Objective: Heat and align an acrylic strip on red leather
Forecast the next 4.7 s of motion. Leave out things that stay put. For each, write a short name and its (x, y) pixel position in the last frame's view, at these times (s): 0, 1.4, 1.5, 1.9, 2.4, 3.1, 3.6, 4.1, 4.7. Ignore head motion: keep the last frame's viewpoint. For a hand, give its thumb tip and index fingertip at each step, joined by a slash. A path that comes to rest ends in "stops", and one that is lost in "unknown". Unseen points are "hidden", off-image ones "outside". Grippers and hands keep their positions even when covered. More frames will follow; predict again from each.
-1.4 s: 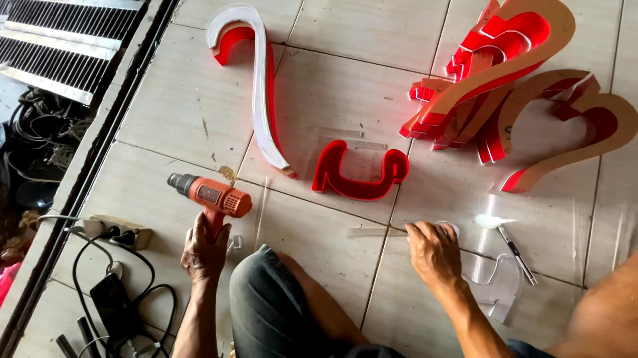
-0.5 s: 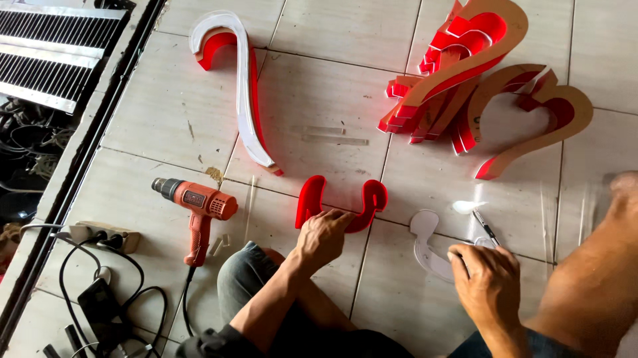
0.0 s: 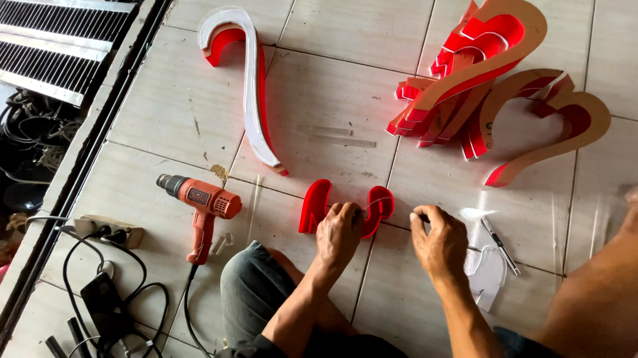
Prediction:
thin bent clear acrylic strip: (377, 202) (377, 199) (376, 199) (376, 198) (377, 195) (374, 191) stops
left hand: (363, 215)/(358, 213) (371, 211)/(371, 207) (370, 212)/(372, 206) (370, 213)/(367, 199) (371, 211)/(368, 195) (370, 203)/(365, 194) (370, 202)/(362, 189) (374, 209)/(365, 190) (367, 204)/(363, 196)
right hand: (415, 216)/(417, 213) (386, 204)/(392, 203) (387, 203)/(393, 202) (384, 200)/(390, 201) (385, 195)/(390, 196) (383, 192)/(388, 186) stops

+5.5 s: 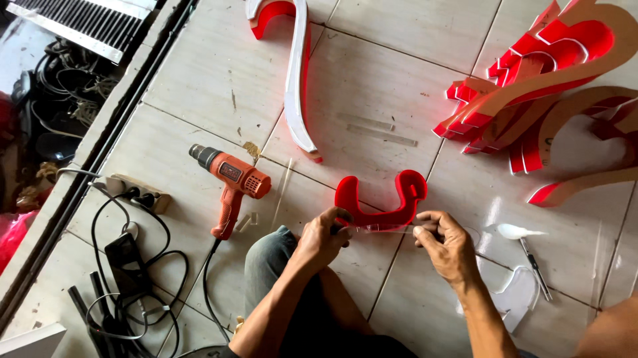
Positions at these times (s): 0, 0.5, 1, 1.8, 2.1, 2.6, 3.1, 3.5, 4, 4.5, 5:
small red U-shaped letter shell: (381, 218) (381, 218) (381, 218) (383, 214) (381, 219) (384, 226) (381, 224) (383, 227) (378, 199) stops
thin bent clear acrylic strip: (384, 231) (383, 228) (385, 215) (438, 214) (443, 200) (398, 167) hidden hidden hidden (440, 172) (440, 172)
flat clear acrylic strip: (368, 122) (368, 122) (368, 122) (368, 122) (368, 122) (368, 122) (368, 122) (388, 130) (428, 284) (408, 286) (411, 273)
left hand: (352, 233)/(355, 220) (353, 222)/(356, 212) (348, 209)/(350, 205) (372, 241)/(385, 221) (365, 233)/(368, 231) (360, 237)/(370, 237) (367, 236)/(370, 234) (366, 235)/(371, 232) (417, 288)/(415, 288) (411, 289)/(392, 288) (400, 276)/(395, 278)
right hand: (417, 229)/(419, 219) (416, 218)/(412, 212) (416, 209)/(416, 203) (476, 247)/(474, 241) (471, 236)/(470, 232) (429, 175)/(427, 174) (380, 129)/(376, 116) (387, 124)/(392, 121) (436, 295)/(435, 282) (414, 293)/(421, 299) (427, 286)/(419, 287)

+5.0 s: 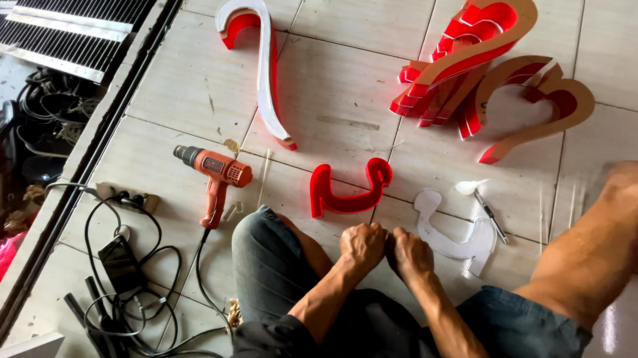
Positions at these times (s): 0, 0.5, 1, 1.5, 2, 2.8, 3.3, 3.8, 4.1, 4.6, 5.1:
orange heat gun: (217, 167) (217, 167) (217, 167) (219, 166) (231, 167) (333, 197) (358, 186) (319, 193) (341, 189) (340, 186) (330, 192)
flat clear acrylic strip: (388, 234) (360, 211) (362, 197) stops
left hand: (378, 236)/(374, 240) (363, 231)/(370, 218) (296, 175)/(300, 163) (237, 203)/(212, 196) (245, 205)/(237, 207) (338, 238)/(322, 239) (363, 226)/(350, 229) (326, 232)/(315, 235) (346, 225)/(333, 229) (345, 223)/(333, 228) (336, 229)/(325, 234)
right hand: (401, 239)/(395, 243) (422, 186)/(431, 160) (547, 283)/(563, 275) (554, 284)/(555, 276) (555, 281)/(554, 274) (551, 283)/(552, 275) (555, 279)/(557, 273) (554, 280)/(555, 274) stops

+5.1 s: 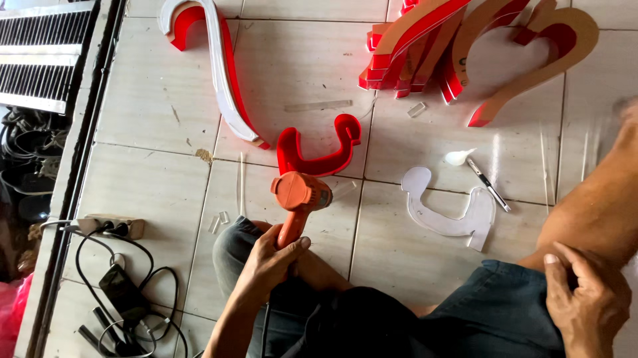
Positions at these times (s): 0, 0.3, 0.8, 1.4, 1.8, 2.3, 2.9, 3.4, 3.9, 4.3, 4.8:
orange heat gun: (300, 197) (323, 189) (300, 199) (323, 188) (304, 196) (320, 189) (305, 197) (311, 194) (293, 199) (306, 196) (315, 190)
left hand: (307, 239)/(299, 244) (327, 233)/(319, 235) (307, 242)/(300, 245) (328, 232)/(316, 237) (311, 240)/(299, 245) (325, 233)/(309, 238) (310, 241)/(303, 244) (315, 236)/(301, 243) (301, 243)/(293, 247) (312, 240)/(299, 244) (320, 234)/(309, 239)

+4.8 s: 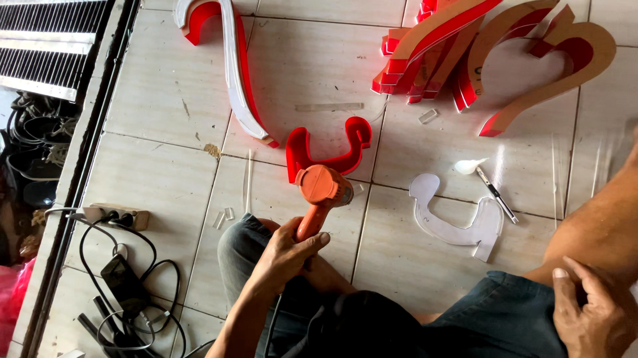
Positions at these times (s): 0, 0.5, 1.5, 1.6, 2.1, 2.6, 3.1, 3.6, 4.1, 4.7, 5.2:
orange heat gun: (323, 191) (336, 182) (321, 189) (330, 186) (312, 195) (327, 187) (304, 195) (319, 190) (321, 190) (323, 190) (309, 195)
left hand: (326, 235)/(314, 239) (339, 225)/(327, 231) (326, 232)/(313, 239) (332, 230)/(321, 236) (314, 238)/(305, 243) (328, 231)/(320, 239) (308, 238)/(298, 246) (322, 232)/(313, 238) (322, 234)/(311, 241) (324, 233)/(315, 240) (313, 239)/(300, 246)

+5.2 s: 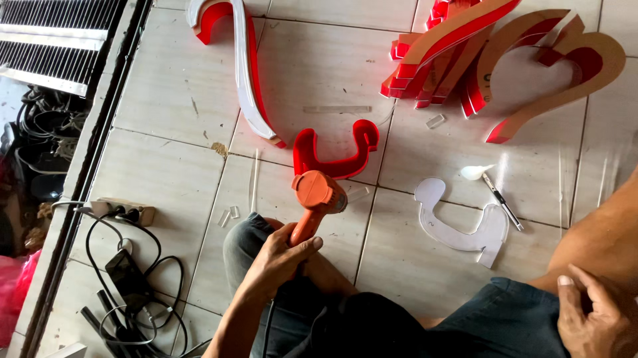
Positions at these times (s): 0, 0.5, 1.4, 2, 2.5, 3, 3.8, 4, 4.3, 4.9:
orange heat gun: (318, 195) (317, 196) (341, 184) (337, 185) (317, 190) (341, 180) (336, 190) (317, 199) (335, 193) (342, 214)
left hand: (320, 239)/(308, 246) (319, 239)/(311, 245) (342, 227)/(328, 234) (338, 228)/(323, 235) (319, 233)/(309, 239) (336, 221)/(331, 237) (337, 233)/(324, 239) (320, 243)/(311, 246) (335, 233)/(329, 239) (328, 245)/(335, 252)
right hand: (569, 277)/(571, 269) (570, 276)/(572, 269) (571, 275)/(574, 268) (550, 280)/(557, 270) (318, 315)/(315, 324) (399, 320)/(376, 338) (545, 292)/(556, 284) (548, 291)/(559, 282) stops

